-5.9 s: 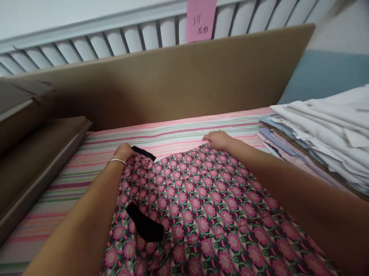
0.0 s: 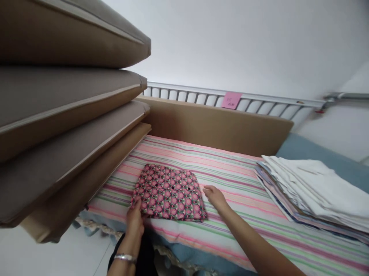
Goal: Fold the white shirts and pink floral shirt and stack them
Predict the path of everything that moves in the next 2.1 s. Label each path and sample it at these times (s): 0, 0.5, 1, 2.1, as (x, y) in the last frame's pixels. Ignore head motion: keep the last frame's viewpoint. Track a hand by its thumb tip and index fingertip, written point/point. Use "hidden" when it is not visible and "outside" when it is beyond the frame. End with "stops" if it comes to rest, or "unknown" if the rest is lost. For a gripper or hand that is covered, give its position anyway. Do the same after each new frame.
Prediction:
pink floral shirt: (169, 193) (169, 192) (201, 199) (205, 206)
left hand: (142, 199)/(142, 197) (135, 198)/(132, 201) (168, 207)/(164, 204) (196, 212)/(193, 197)
right hand: (202, 188)/(201, 189) (194, 191)/(192, 196) (226, 200)/(223, 198) (225, 192)/(226, 184)

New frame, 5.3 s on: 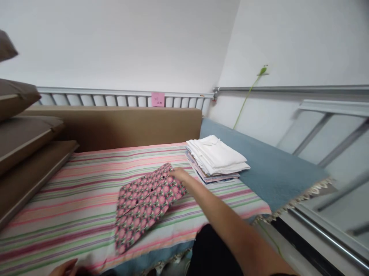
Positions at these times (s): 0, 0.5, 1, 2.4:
pink floral shirt: (147, 203) (177, 162) (139, 203) (148, 201)
right hand: (167, 174)/(168, 176) (159, 141)/(162, 140) (140, 198)/(139, 199) (175, 219)/(174, 223)

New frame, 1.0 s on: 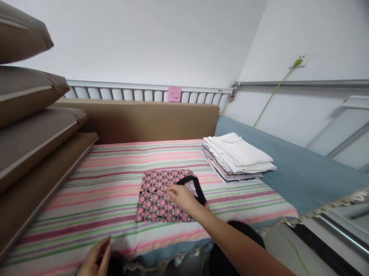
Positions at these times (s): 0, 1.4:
left hand: (114, 242)/(113, 234) (165, 220)/(164, 216)
right hand: (169, 191)/(167, 192) (202, 214)/(201, 219)

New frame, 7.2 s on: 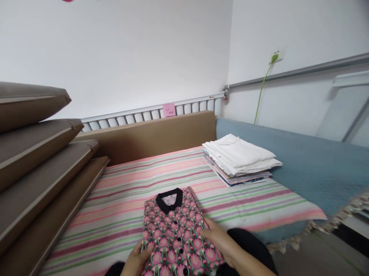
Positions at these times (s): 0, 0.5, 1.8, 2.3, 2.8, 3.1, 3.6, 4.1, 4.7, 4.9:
pink floral shirt: (176, 234) (175, 182) (181, 207) (180, 205) (179, 205) (178, 202) (180, 205) (181, 207) stops
left hand: (154, 242)/(153, 232) (154, 181)/(155, 177) (157, 189)/(154, 188) (166, 189)/(166, 185) (160, 185)/(155, 184) (157, 187)/(155, 184) (157, 185)/(157, 191) (155, 187)/(156, 191) stops
right hand: (197, 229)/(194, 221) (191, 169)/(191, 169) (191, 178)/(190, 178) (190, 180)/(189, 177) (189, 179)/(189, 176) (190, 179)/(188, 177) (190, 179)/(192, 185) stops

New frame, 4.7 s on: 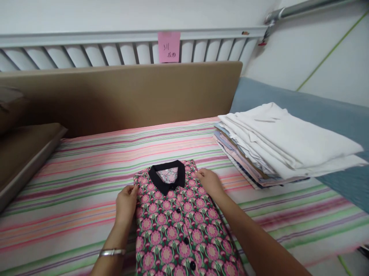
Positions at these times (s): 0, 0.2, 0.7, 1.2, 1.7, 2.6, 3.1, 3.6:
left hand: (138, 185)/(139, 190) (138, 186)/(139, 190) (140, 185)/(136, 177) (161, 196)/(162, 184) (162, 199)/(165, 189) (164, 198)/(155, 183) (161, 197)/(151, 182) (134, 213)/(127, 201)
right hand: (196, 173)/(198, 179) (196, 173)/(198, 179) (195, 171)/(191, 168) (185, 185)/(176, 184) (185, 187)/(176, 185) (184, 183)/(184, 172) (185, 183)/(187, 170) (199, 186)/(197, 174)

